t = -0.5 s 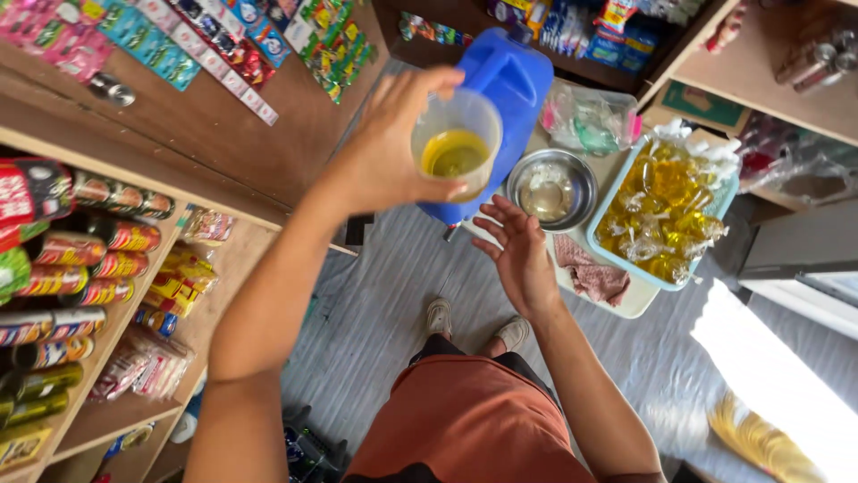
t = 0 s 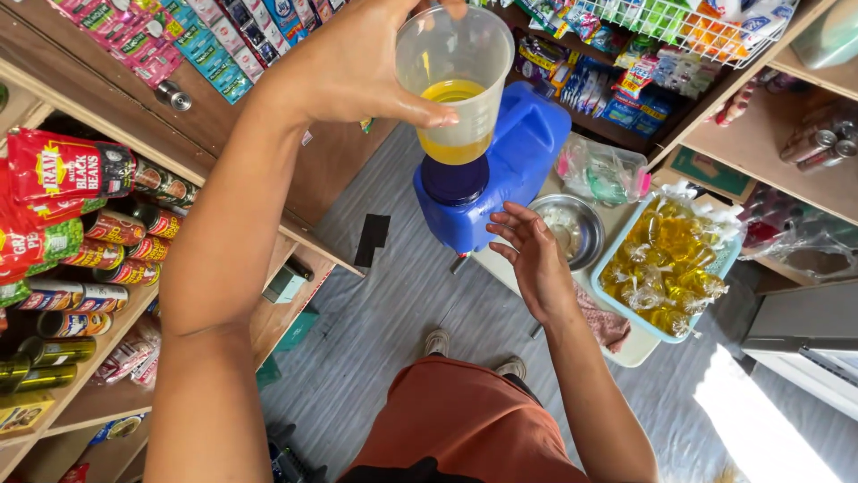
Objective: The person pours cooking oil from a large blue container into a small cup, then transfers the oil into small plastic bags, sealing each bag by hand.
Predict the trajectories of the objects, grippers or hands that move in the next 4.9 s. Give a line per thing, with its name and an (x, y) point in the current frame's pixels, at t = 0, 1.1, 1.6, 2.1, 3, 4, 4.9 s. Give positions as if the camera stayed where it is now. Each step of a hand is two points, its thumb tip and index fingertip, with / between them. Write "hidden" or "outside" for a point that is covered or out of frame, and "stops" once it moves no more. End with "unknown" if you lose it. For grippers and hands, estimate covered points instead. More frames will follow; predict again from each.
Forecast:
clear plastic measuring cup: (453, 83) (470, 143) (533, 251) (591, 318) (631, 301) (561, 295) (568, 283)
pink cloth rag: (605, 323) (605, 323) (605, 323) (605, 323) hidden (594, 297) (622, 322)
left hand: (442, 120)/(440, 24) (462, 169)/(492, 86) (516, 260)/(579, 203) (598, 319)/(673, 284) (694, 317)/(697, 244) (600, 302)/(601, 258) (601, 300)/(598, 250)
right hand: (540, 221)/(505, 208) (530, 220)/(510, 215) (567, 260)/(561, 240) (642, 322)/(635, 298) (705, 297)/(675, 272) (615, 319)/(638, 300) (651, 336)/(672, 329)

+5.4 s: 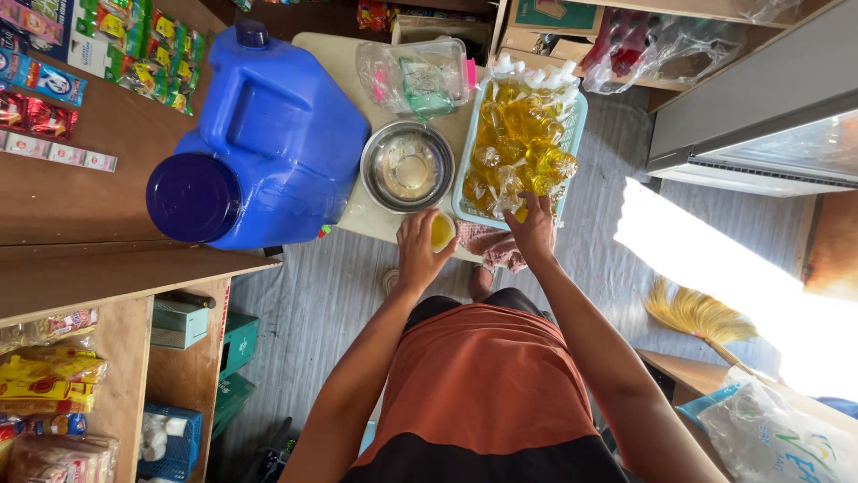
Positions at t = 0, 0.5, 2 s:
small empty clear plastic bag: (508, 190) (500, 192) (419, 183)
left hand: (458, 239)/(434, 206) (505, 208)/(490, 187) (390, 198)/(376, 169)
right hand: (506, 212)/(522, 195) (517, 198)/(520, 193) (402, 175)/(404, 168)

